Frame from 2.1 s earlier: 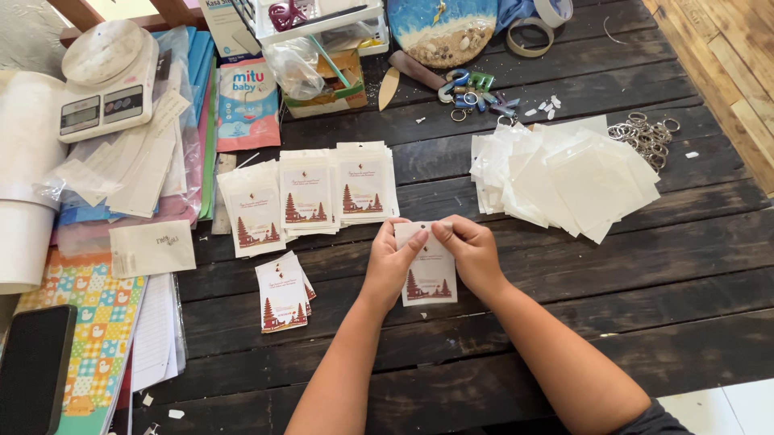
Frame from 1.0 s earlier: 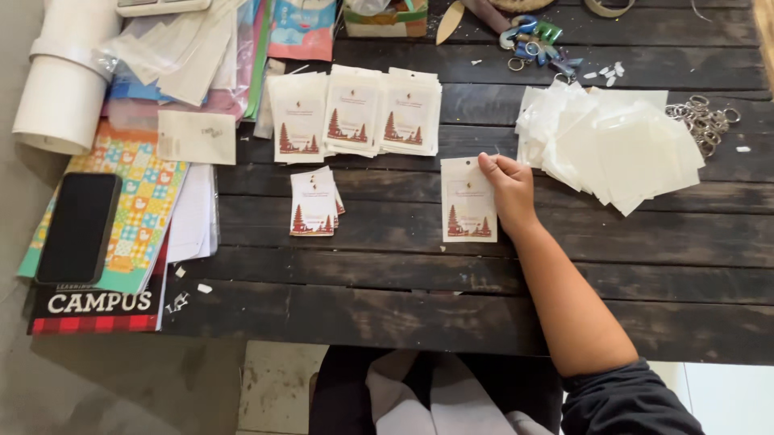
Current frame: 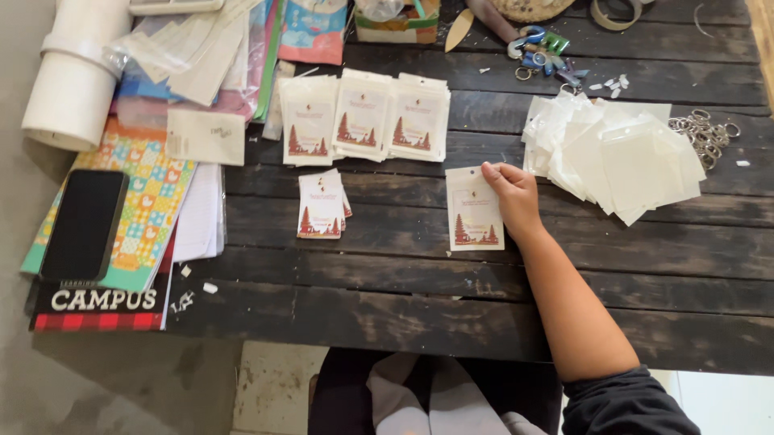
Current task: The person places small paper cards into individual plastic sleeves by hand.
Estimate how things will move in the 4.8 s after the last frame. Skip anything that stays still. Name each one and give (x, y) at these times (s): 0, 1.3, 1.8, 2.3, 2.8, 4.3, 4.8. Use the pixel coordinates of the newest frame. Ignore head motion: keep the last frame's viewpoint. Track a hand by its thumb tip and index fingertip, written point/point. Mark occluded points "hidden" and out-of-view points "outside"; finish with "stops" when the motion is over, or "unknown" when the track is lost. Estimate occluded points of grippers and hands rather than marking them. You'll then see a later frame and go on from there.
printed card packed in a plastic sleeve: (474, 209) (434, 140) (420, 120) stops
right hand: (485, 166)/(488, 183) (445, 125)/(471, 104) (426, 106)/(442, 92) (455, 180)/(460, 162) (492, 283)/(510, 246) (657, 208)/(687, 190) (627, 204)/(682, 188)

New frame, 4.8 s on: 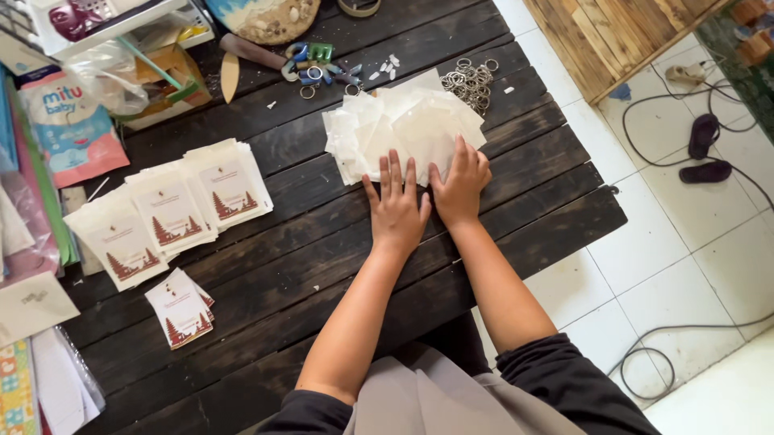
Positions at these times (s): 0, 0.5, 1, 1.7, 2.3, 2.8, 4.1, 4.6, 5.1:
white-backed clear plastic sleeve: (431, 140) (429, 142) (416, 146) (303, 269) (311, 271) (315, 269) stops
paper card with red-brown temple print: (179, 309) (179, 309) (179, 309) (179, 309) (179, 309) (179, 309) (179, 309) (188, 316) (169, 338)
left hand: (425, 192)/(413, 157) (424, 192)/(410, 158) (417, 193)/(403, 160) (312, 312)/(283, 290) (315, 304)/(286, 277) (320, 304)/(286, 279) (178, 357)/(140, 344) (172, 359)/(142, 345) (156, 376)/(158, 355)
right hand: (430, 165)/(459, 136) (453, 161)/(461, 143) (444, 169)/(451, 157) (333, 287)/(338, 265) (328, 299)/(332, 282) (330, 296)/(338, 283) (190, 347)/(157, 339) (193, 338)/(174, 339) (187, 355)/(165, 357)

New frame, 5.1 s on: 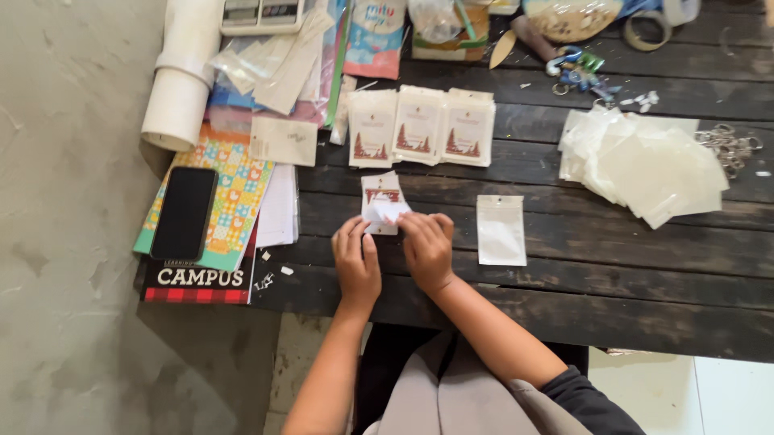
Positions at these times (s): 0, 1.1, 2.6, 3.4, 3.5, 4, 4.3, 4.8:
paper card with red-brown temple print: (389, 214) (516, 202) (539, 218) stops
left hand: (365, 236)/(368, 223) (483, 184)/(485, 168) (498, 197)/(500, 184) (489, 172)/(525, 183) (500, 181)/(522, 184) (512, 184)/(522, 186) (519, 187)/(534, 189) (508, 180)/(534, 192)
right hand: (408, 231)/(397, 222) (521, 193)/(526, 178) (531, 196)/(535, 179) (515, 197)/(517, 199) (517, 195)/(516, 199) (513, 203)/(516, 205) (515, 204)/(519, 207) (508, 214)/(512, 210)

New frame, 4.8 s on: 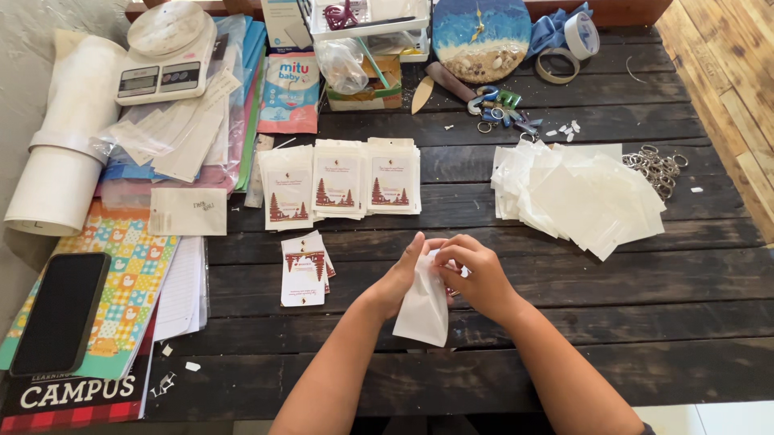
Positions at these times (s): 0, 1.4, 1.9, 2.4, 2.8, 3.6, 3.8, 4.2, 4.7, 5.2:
white-backed clear plastic sleeve: (423, 300) (417, 307) (415, 306) (432, 294) (426, 285) (418, 280) (421, 293) (421, 301) stops
paper card with red-brown temple print: (460, 275) (460, 275) (460, 275) (460, 275) (460, 275) (475, 206) (457, 225) (460, 243) (459, 251) (461, 253)
left hand: (423, 233)/(457, 243) (448, 273)/(453, 239) (444, 266)/(453, 245) (431, 236)/(461, 238) (413, 230)/(443, 228) (404, 223)/(433, 227) (418, 231)/(444, 242) (427, 235)/(456, 253) (433, 243)/(458, 255) (433, 244)/(458, 255)
right hand: (436, 269)/(438, 265) (436, 301)/(454, 290) (439, 304)/(442, 291) (437, 284)/(444, 269) (458, 250)/(456, 226) (496, 213)/(503, 207) (480, 224)/(487, 214) (458, 244)/(460, 235) (463, 248)/(460, 235) (465, 250)/(462, 238)

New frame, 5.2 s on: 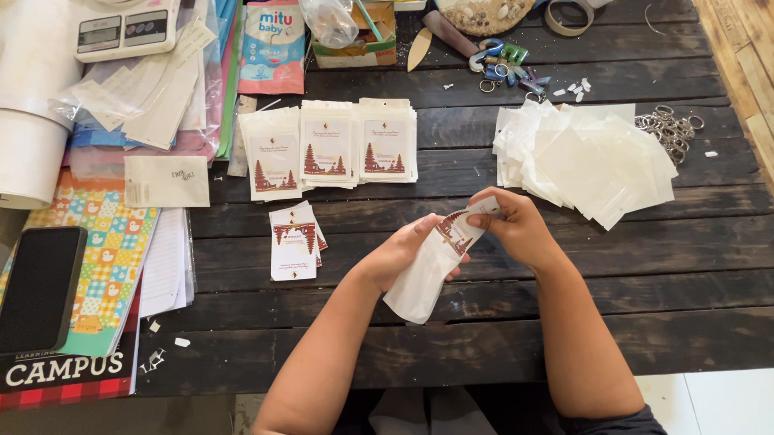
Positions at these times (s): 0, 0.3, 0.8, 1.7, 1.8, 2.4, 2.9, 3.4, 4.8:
white-backed clear plastic sleeve: (422, 277) (422, 276) (421, 279) (420, 278) (420, 278) (417, 284) (419, 288) (424, 294) (423, 286)
paper card with red-brown temple print: (466, 226) (468, 226) (466, 232) (472, 231) (472, 232) (465, 240) (462, 240) (460, 245) (448, 229)
left hand: (435, 216)/(461, 227) (436, 217)/(461, 226) (441, 222)/(462, 231) (443, 219)/(460, 228) (444, 223)/(461, 229) (447, 229)/(462, 233) (443, 225)/(465, 236) (445, 225)/(469, 235) (444, 234)/(462, 230)
right hand: (469, 221)/(466, 209) (472, 221)/(470, 209) (467, 229)/(464, 217) (461, 240)/(459, 230) (459, 241)/(458, 233) (457, 254)/(459, 251) (451, 249)/(446, 244) (450, 254)/(448, 254) (451, 212)/(452, 201)

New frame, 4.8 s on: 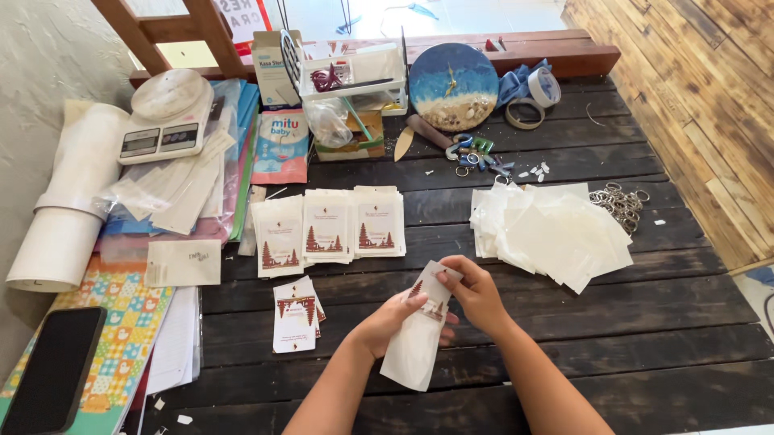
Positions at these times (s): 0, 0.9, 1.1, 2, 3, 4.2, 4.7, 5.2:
white-backed clear plastic sleeve: (414, 346) (409, 344) (412, 345) (409, 331) (415, 332) (416, 316) stops
paper card with red-brown temple print: (432, 291) (423, 296) (423, 296) (424, 287) (425, 290) (419, 299) (418, 301) (417, 306)
left hand: (430, 296)/(446, 292) (412, 281)/(438, 280) (411, 280)/(440, 285) (401, 266)/(441, 283) (406, 265)/(448, 288) (401, 261)/(437, 263) stops
right hand: (435, 276)/(435, 266) (436, 278)/(437, 267) (432, 278)/(434, 267) (436, 269)/(437, 258) (432, 270)/(434, 260) (422, 279)/(426, 273) (422, 280)/(423, 275) (413, 294)/(417, 278)

